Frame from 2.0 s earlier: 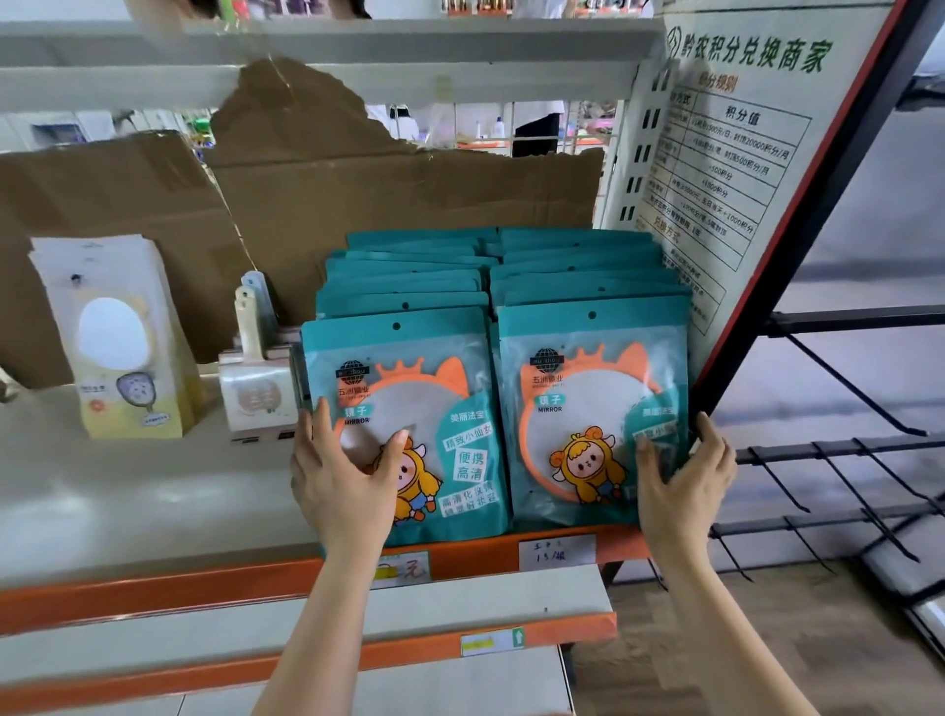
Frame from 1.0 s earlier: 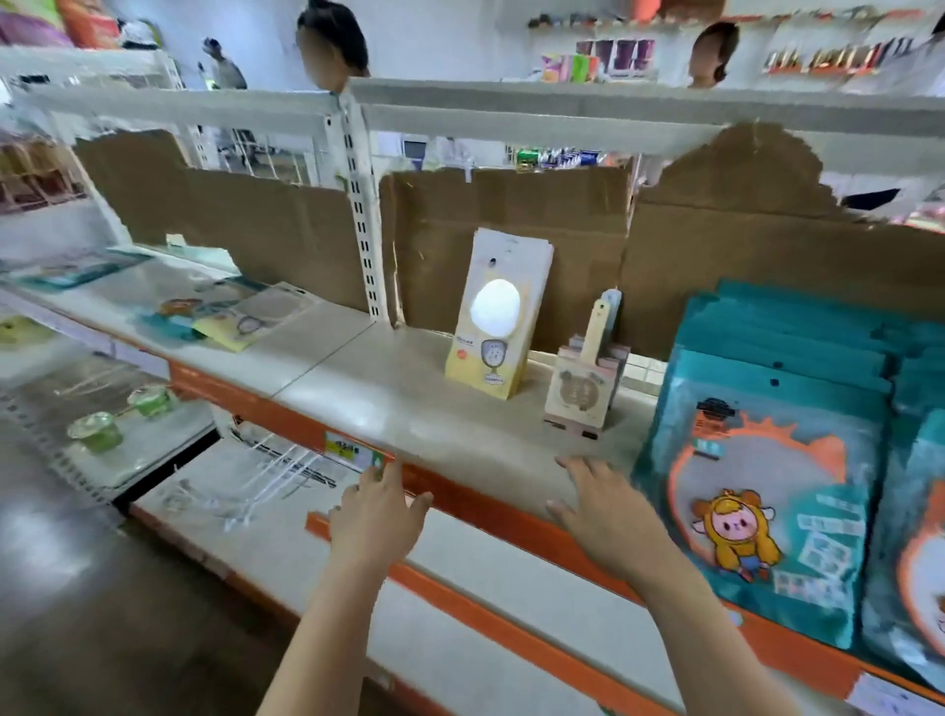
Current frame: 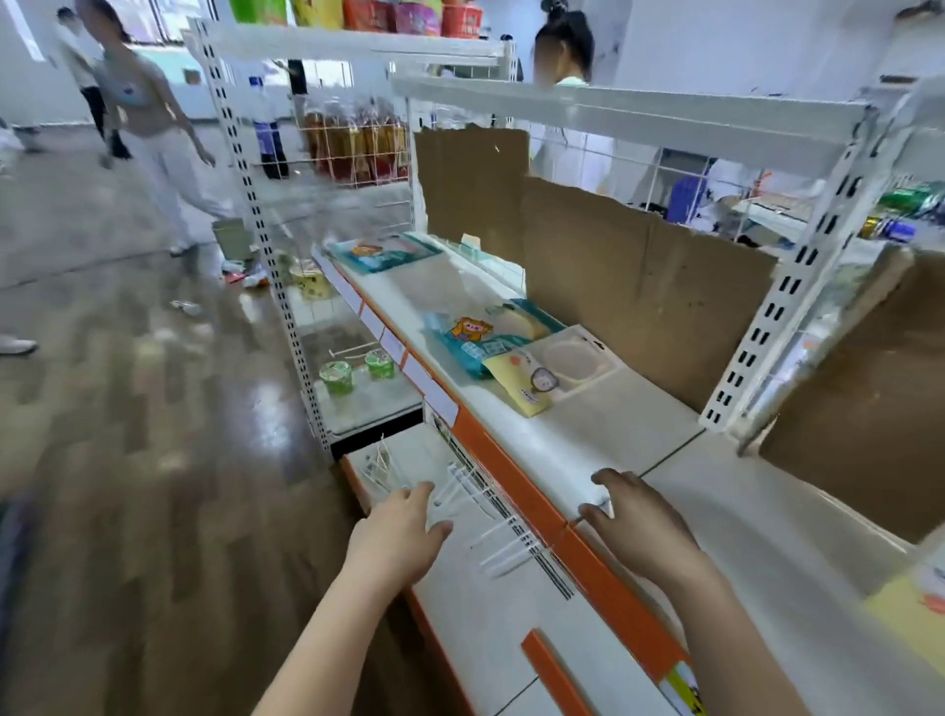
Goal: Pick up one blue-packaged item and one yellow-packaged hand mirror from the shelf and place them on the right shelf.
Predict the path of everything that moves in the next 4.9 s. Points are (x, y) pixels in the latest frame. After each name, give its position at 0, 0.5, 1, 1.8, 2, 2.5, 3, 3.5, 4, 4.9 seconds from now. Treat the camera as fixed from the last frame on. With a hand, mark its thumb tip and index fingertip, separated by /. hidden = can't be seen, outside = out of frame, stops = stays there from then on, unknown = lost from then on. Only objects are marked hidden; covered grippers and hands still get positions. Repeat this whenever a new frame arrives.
teal packet with yellow-rimmed mirror: (492, 332) (492, 332) (492, 332) (492, 332) (492, 332) (492, 332) (489, 323) (490, 318) (493, 311) (484, 294)
yellow packet with hand mirror: (554, 368) (554, 368) (554, 368) (554, 368) (554, 368) (550, 370) (546, 368) (544, 359) (533, 337) (514, 309)
left hand: (450, 511)/(430, 471) (414, 397)/(406, 374) (397, 327)/(405, 317) (489, 300)/(493, 300) (494, 303)/(501, 297) (502, 312)/(497, 300) (508, 295)/(502, 292) (505, 288)/(508, 287) (505, 282)/(510, 281) (491, 267)/(499, 270)
right hand: (581, 496)/(590, 467) (532, 411)/(542, 397) (516, 382)/(537, 369) (545, 350)/(574, 350) (544, 350)/(580, 361) (549, 350)/(590, 378) (553, 344)/(579, 383) (556, 336)/(563, 368) (550, 311)/(565, 343) (530, 318)/(538, 326)

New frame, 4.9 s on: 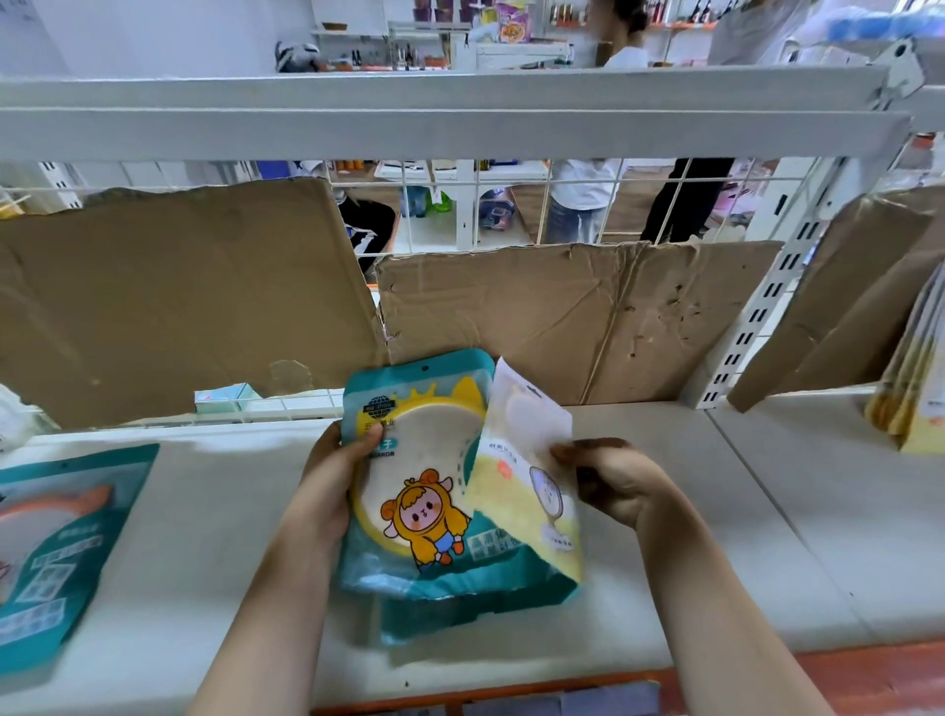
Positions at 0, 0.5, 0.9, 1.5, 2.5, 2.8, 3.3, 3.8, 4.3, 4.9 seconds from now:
teal packet with yellow-rimmed mirror: (428, 475) (464, 459) (617, 478) (938, 529) (888, 393) (894, 392) (910, 394) outside outside outside
yellow packet with hand mirror: (527, 465) (614, 461) (859, 502) outside outside outside outside outside stops
left hand: (388, 426)/(384, 417) (422, 418)/(428, 415) (586, 422)/(550, 419) (908, 471)/(903, 458) (861, 366)/(869, 356) (873, 366)/(877, 356) (896, 369)/(905, 354) outside outside outside
right hand: (544, 455)/(546, 453) (659, 447)/(661, 436) (909, 500)/(904, 497) outside outside outside outside outside outside outside

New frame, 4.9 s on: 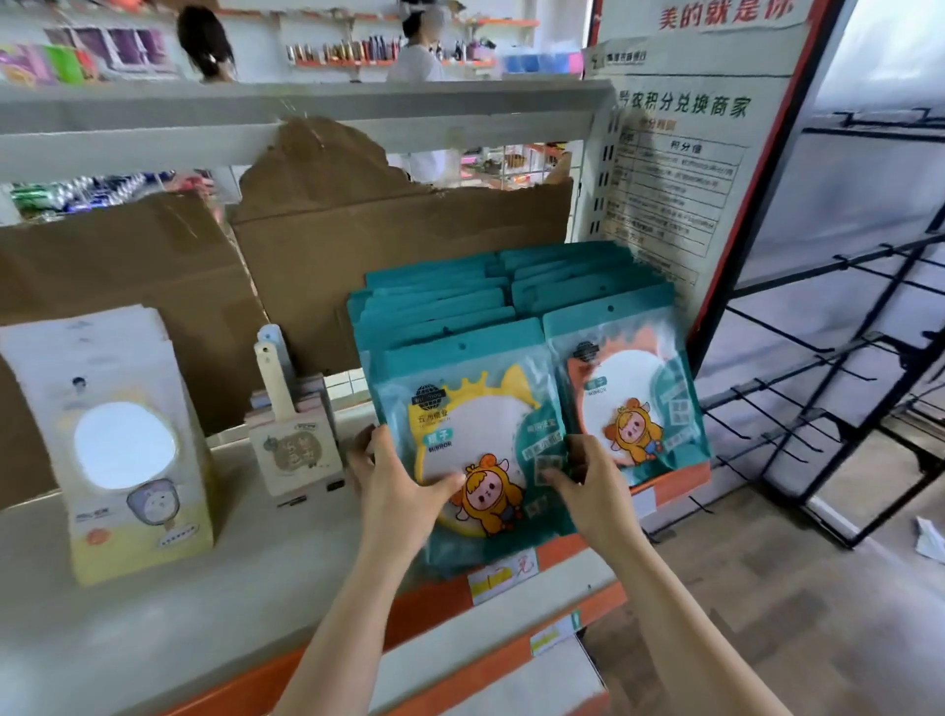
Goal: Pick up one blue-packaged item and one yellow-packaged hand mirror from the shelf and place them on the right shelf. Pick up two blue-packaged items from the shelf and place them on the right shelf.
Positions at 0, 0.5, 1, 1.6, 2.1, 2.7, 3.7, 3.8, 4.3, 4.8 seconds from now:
left hand: (467, 472)/(396, 418) (464, 469)/(386, 413) (456, 476)/(360, 411) (449, 452)/(363, 408) (622, 437)/(587, 373) (605, 465)/(573, 381) outside outside outside unknown
right hand: (542, 470)/(556, 442) (519, 505)/(551, 434) (514, 492)/(553, 413) (577, 466)/(602, 432) (627, 447)/(691, 386) (627, 441)/(684, 372) (210, 698)/(196, 607) outside/(109, 677) outside outside

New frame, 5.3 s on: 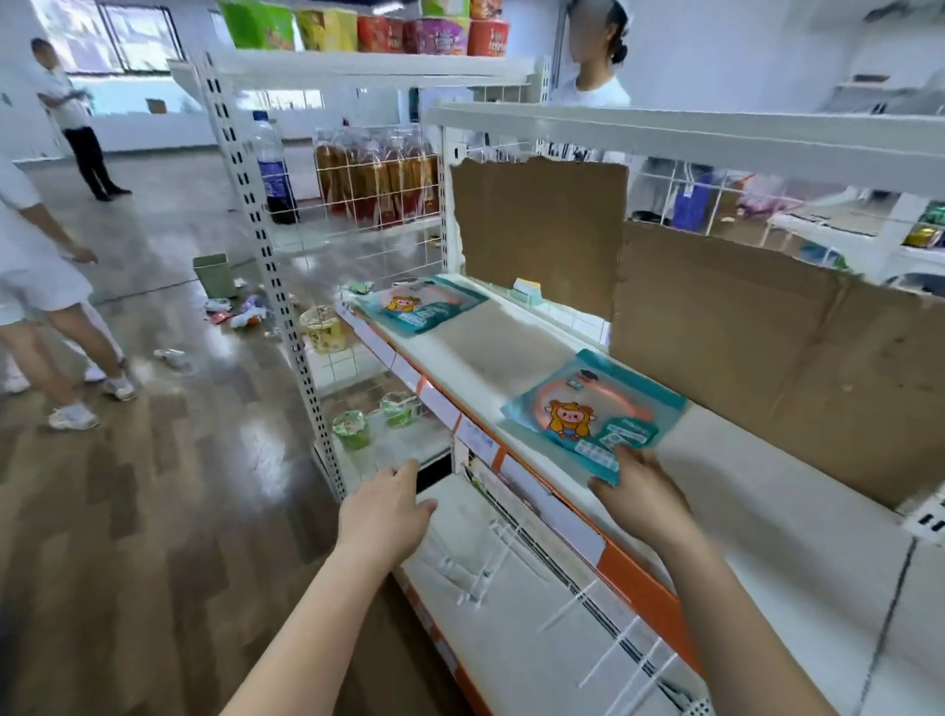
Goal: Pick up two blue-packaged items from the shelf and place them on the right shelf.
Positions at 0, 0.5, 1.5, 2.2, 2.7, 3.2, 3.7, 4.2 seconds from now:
teal packet with orange-rimmed mirror: (418, 303) (418, 303) (418, 303) (441, 298) (489, 315) (520, 333) (518, 329) (500, 309)
teal packet with orange-rimmed mirror: (594, 413) (594, 413) (594, 413) (594, 413) (594, 413) (584, 415) (592, 417) (585, 373)
left hand: (437, 488)/(417, 457) (435, 380)/(430, 359) (423, 300)/(426, 290) (441, 274)/(433, 267) (490, 284)/(488, 288) (520, 299)/(519, 304) (512, 298)/(509, 304) (493, 288)/(494, 288)
right hand: (590, 475)/(608, 453) (571, 413)/(602, 400) (492, 333)/(520, 331) (488, 329)/(515, 328) (539, 351)/(573, 350) (582, 393)/(659, 407) (644, 408)/(649, 414) (632, 377)/(641, 374)

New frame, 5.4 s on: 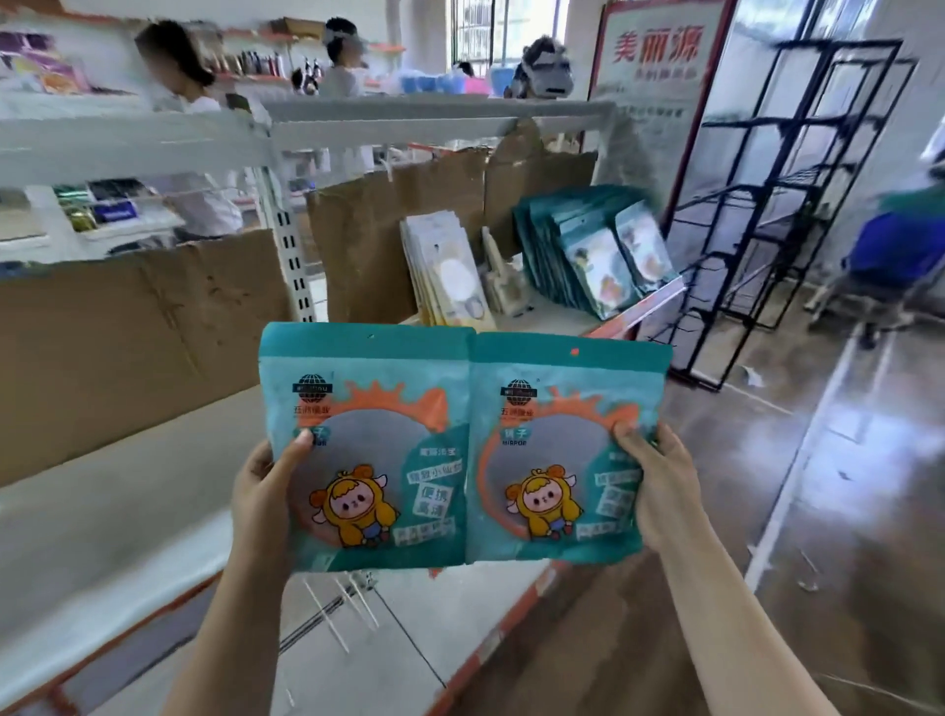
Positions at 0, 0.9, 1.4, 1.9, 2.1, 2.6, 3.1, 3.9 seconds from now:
teal packet with orange-rimmed mirror: (369, 446) (580, 309) (635, 292) (634, 268) (622, 262) (607, 253) (608, 263) (601, 267)
teal packet with orange-rimmed mirror: (564, 447) (706, 329) (747, 300) (718, 270) (700, 260) (664, 236) (656, 235) (643, 249)
left hand: (311, 435)/(319, 429) (546, 298)/(550, 294) (610, 279)/(608, 281) (611, 263)/(608, 259) (601, 259)/(597, 254) (589, 248)/(581, 245) (599, 263)/(588, 268) (606, 278)/(576, 272)
right hand: (612, 426)/(612, 418) (746, 316)/(748, 314) (779, 289)/(781, 286) (738, 260)/(738, 256) (719, 250)/(720, 247) (680, 226)/(680, 222) (661, 223)/(663, 217) (654, 251)/(662, 232)

